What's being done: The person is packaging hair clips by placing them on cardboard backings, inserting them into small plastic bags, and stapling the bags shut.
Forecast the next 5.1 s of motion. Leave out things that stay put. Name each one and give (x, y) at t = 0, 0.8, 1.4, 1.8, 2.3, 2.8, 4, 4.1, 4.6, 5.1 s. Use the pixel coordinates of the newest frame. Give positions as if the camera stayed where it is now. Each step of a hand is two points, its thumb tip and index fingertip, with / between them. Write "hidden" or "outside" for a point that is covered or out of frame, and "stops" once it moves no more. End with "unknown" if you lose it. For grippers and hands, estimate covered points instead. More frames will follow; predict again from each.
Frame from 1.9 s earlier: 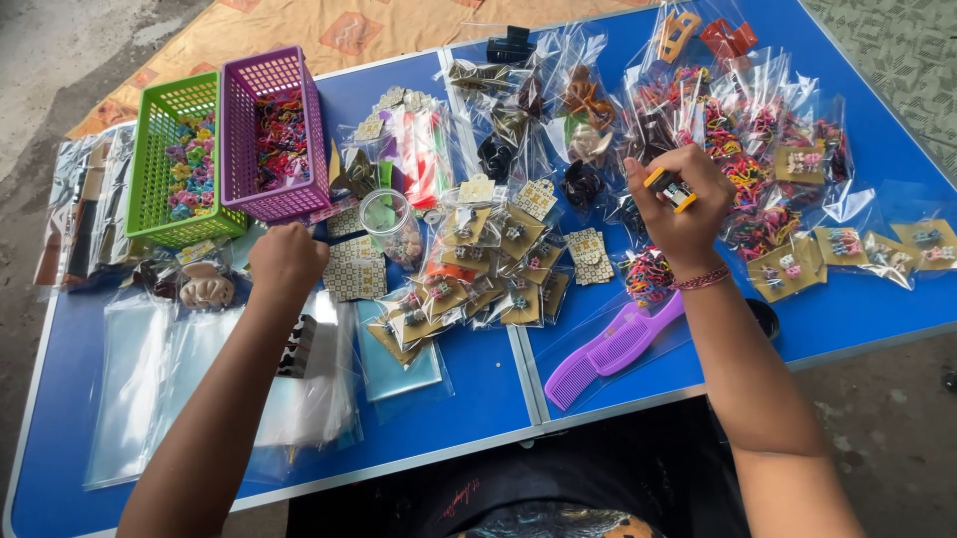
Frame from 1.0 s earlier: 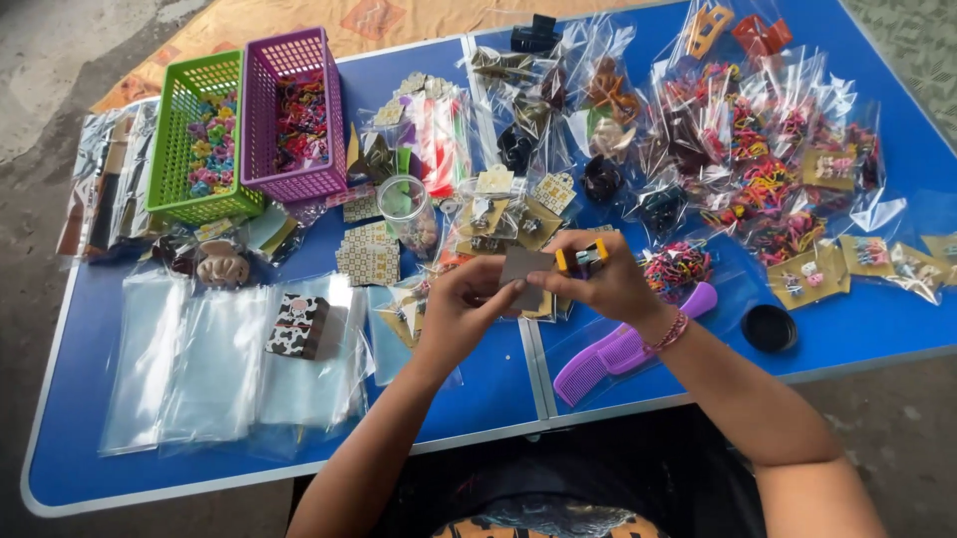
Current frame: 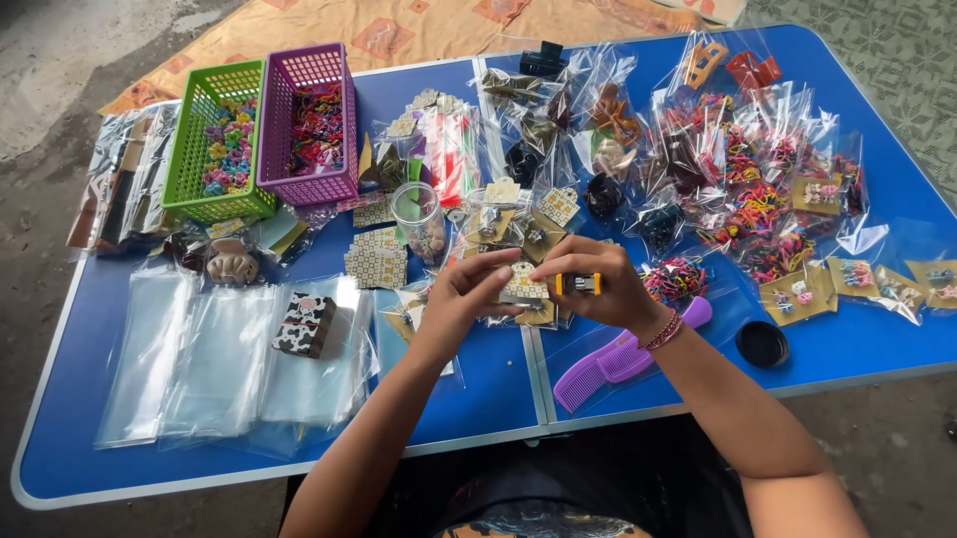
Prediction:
small yellow stapler: (577, 284) (587, 257) (584, 257) (599, 248) (825, 213) (906, 294) (767, 257) (644, 261) (600, 250) (597, 251)
patterned cardboard header card: (523, 282) (526, 278) (522, 273) (533, 272) (516, 266) (519, 264) (507, 253) (505, 266) (517, 262) (514, 264)
clear bag of carded hair clips: (799, 294) (799, 294) (799, 294) (799, 294) (799, 294) (799, 294) (684, 292) (579, 293) (534, 303) (537, 307)
left hand: (514, 275)/(520, 251) (521, 274)/(520, 251) (514, 267)/(515, 255) (517, 275)/(529, 263) (516, 282)/(525, 264) (514, 286)/(525, 272) (508, 282)/(516, 247) (515, 291)/(511, 240) (512, 274)/(517, 258) (493, 271)/(518, 257)
right hand: (541, 288)/(533, 278) (538, 271)/(542, 264) (533, 280)/(541, 274) (547, 260)/(558, 247) (783, 214)/(793, 219) (854, 290)/(867, 294) (689, 287)/(701, 265) (593, 294)/(601, 270) (552, 276)/(552, 265) (555, 274)/(553, 262)

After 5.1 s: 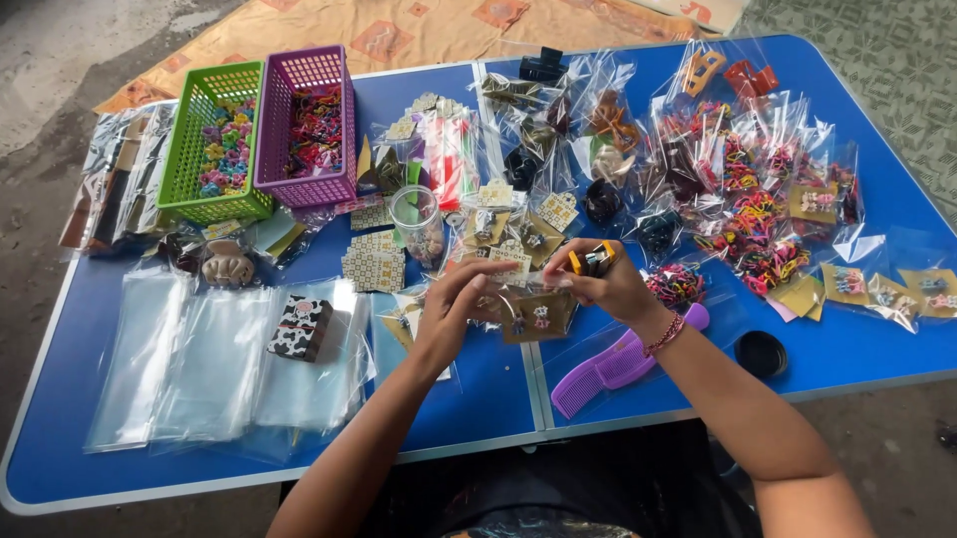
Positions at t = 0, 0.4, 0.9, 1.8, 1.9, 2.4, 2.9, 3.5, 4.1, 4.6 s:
small yellow stapler: (592, 259) (591, 260) (588, 257) (583, 281) (581, 283) (600, 258) (587, 265) stops
clear bag of carded hair clips: (532, 314) (528, 318) (521, 318) (520, 323) (518, 322) (511, 309) (512, 315) (513, 319) stops
left hand: (489, 278)/(514, 264) (511, 294)/(514, 272) (507, 290)/(511, 274) (487, 274)/(518, 275) (506, 285)/(518, 279) (518, 283)/(513, 283) (523, 289)/(516, 286) (512, 289)/(514, 283) (512, 287)/(517, 287) (509, 286)/(515, 297)
right hand: (551, 281)/(549, 269) (548, 283)/(544, 271) (555, 282)/(540, 260) (542, 284)/(542, 284) (543, 288)/(541, 288) (553, 277)/(544, 262) (539, 290)/(538, 269) (546, 290)/(545, 269) (542, 288)/(543, 270) (540, 299)/(541, 276)

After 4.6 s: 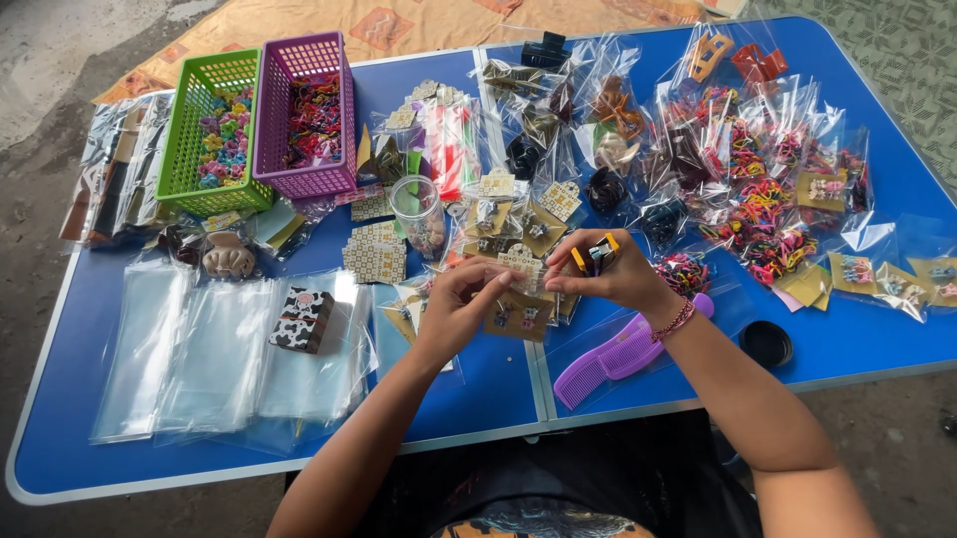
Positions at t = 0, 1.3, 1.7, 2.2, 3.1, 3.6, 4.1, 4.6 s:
small yellow stapler: (595, 253) (594, 260) (586, 274) (588, 269) (593, 272) (575, 295) (584, 284) (596, 268)
patterned cardboard header card: (520, 269) (542, 292) (543, 298) (538, 285) (542, 284) (530, 296) (533, 281) (536, 278)
clear bag of carded hair clips: (517, 312) (528, 339) (529, 340) (526, 336) (527, 336) (522, 344) (518, 335) (515, 324)
left hand: (511, 275)/(517, 286) (531, 301)/(542, 310) (535, 309)/(546, 313) (531, 307)/(545, 304) (532, 308)/(548, 304) (529, 312)/(536, 307) (526, 300)/(535, 297) (517, 286)/(523, 280)
right hand: (542, 288)/(544, 265) (551, 288)/(548, 275) (555, 311)/(545, 284) (553, 298)/(543, 279) (555, 287)/(556, 286) (543, 299)/(544, 296) (547, 294)/(543, 291) (543, 298)/(538, 281)

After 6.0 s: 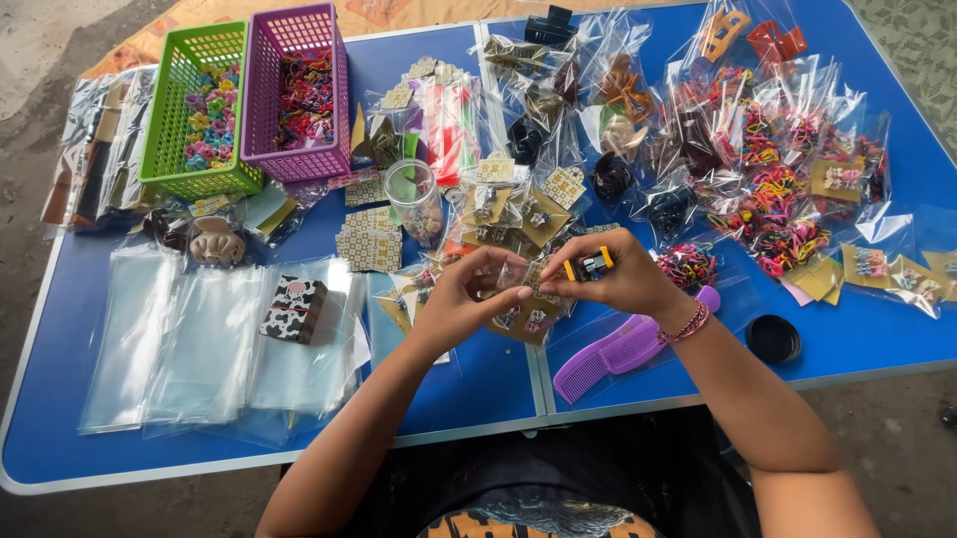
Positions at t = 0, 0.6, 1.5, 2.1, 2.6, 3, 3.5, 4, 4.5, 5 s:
small yellow stapler: (588, 265) (590, 248) (589, 254) (592, 253) (590, 253) (602, 238) (576, 270) (567, 293) (563, 305) (559, 317)
patterned cardboard header card: (532, 278) (534, 273) (541, 272) (543, 271) (539, 271) (540, 274) (545, 280) (547, 293) hidden hidden
clear bag of carded hair clips: (523, 317) (518, 300) (519, 302) (526, 296) (521, 296) (517, 303) (523, 312) (527, 325) (531, 336) (537, 347)
left hand: (530, 294)/(527, 263) (525, 281)/(523, 260) (513, 269)/(520, 256) (533, 284)/(529, 258) (528, 279)/(525, 260) (525, 275)/(522, 258) (532, 282)/(530, 266) (543, 294)/(539, 282) (542, 304)/(535, 296) (550, 312)/(545, 302)
right hand: (545, 293)/(538, 276) (544, 279)/(546, 249) (550, 283)/(548, 259) (551, 280)/(551, 256) (550, 279)/(551, 262) (568, 252)/(558, 251) (570, 239)/(550, 265) (546, 259)/(531, 257) (530, 282)/(554, 298) (538, 279)/(560, 305)

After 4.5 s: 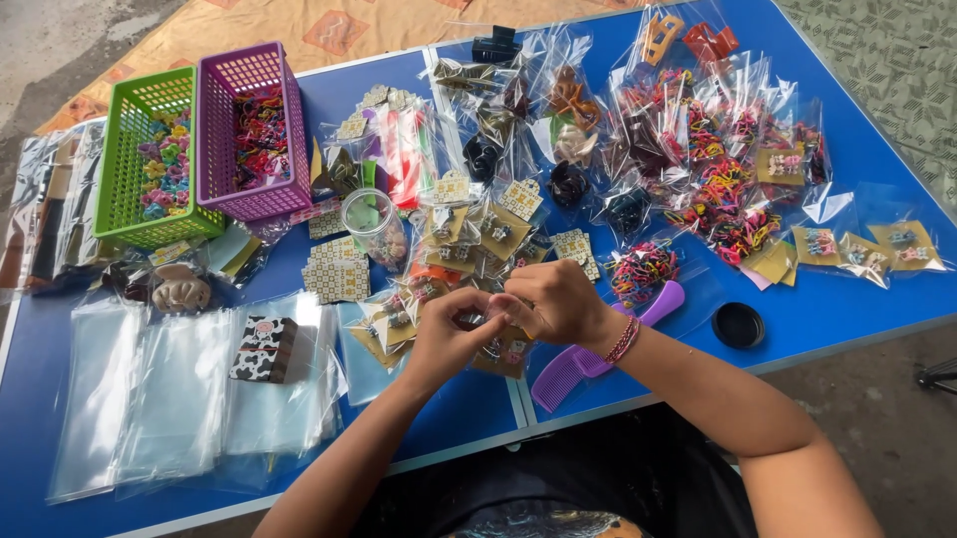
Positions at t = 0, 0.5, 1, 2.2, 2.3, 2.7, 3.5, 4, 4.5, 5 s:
small yellow stapler: (529, 317) (526, 329) (524, 327) (541, 294) (546, 275) (548, 273) (548, 274) (548, 275) (603, 226) (905, 164)
patterned cardboard header card: hidden hidden hidden (498, 304) (491, 301) (466, 294) (346, 318) stops
clear bag of carded hair clips: (502, 351) (508, 362) (505, 361) (490, 336) (484, 331) (465, 319) (337, 325) stops
left hand: (510, 317)/(503, 311) (517, 325)/(512, 316) (517, 326)/(513, 316) (499, 311)/(495, 301) (490, 305)/(486, 296) (467, 285)/(467, 283) (356, 272)/(341, 244) (363, 258)/(361, 244) (427, 293)/(431, 289) (437, 309)/(436, 298)
right hand: (494, 298)/(521, 310) (501, 295)/(527, 317) (501, 292)/(528, 317) (534, 254)/(528, 286) (564, 223)/(539, 270) (572, 219)/(536, 269) (573, 222)/(536, 271) (574, 222)/(535, 273) (660, 156)/(566, 215) (843, 160)/(850, 168)

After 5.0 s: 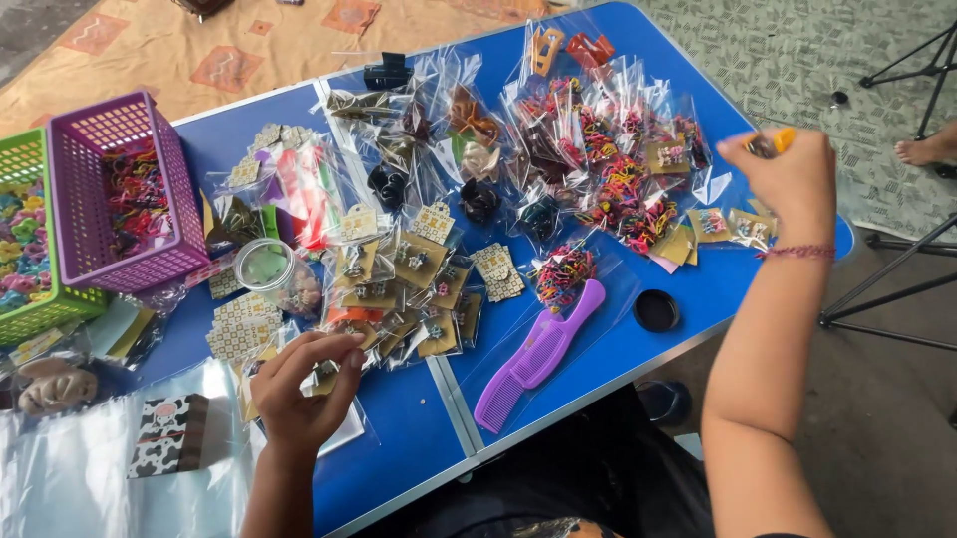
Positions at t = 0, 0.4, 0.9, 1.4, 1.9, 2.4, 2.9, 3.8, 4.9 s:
small yellow stapler: (769, 143) (763, 189) (698, 193) (467, 282) (472, 276) (474, 272) (469, 285) (466, 289) (477, 278)
clear bag of carded hair clips: (709, 224) (709, 224) (609, 221) (415, 349) (414, 348) (414, 342) (403, 351) (407, 349) (421, 359)
left hand: (361, 353)/(359, 342) (364, 345)/(365, 337) (386, 357)/(389, 342) (395, 336)/(392, 323) (388, 333)/(388, 318) (387, 338)/(384, 317) (377, 329)/(379, 312) (389, 334)/(385, 317) (375, 336)/(384, 321)
right hand: (719, 146)/(726, 153) (724, 202)/(768, 201) (632, 205)/(633, 200) (419, 319)/(421, 308) (429, 312)/(426, 300) (431, 306)/(430, 297) (429, 320)/(423, 309) (432, 333)/(421, 310) (438, 311)/(429, 300)

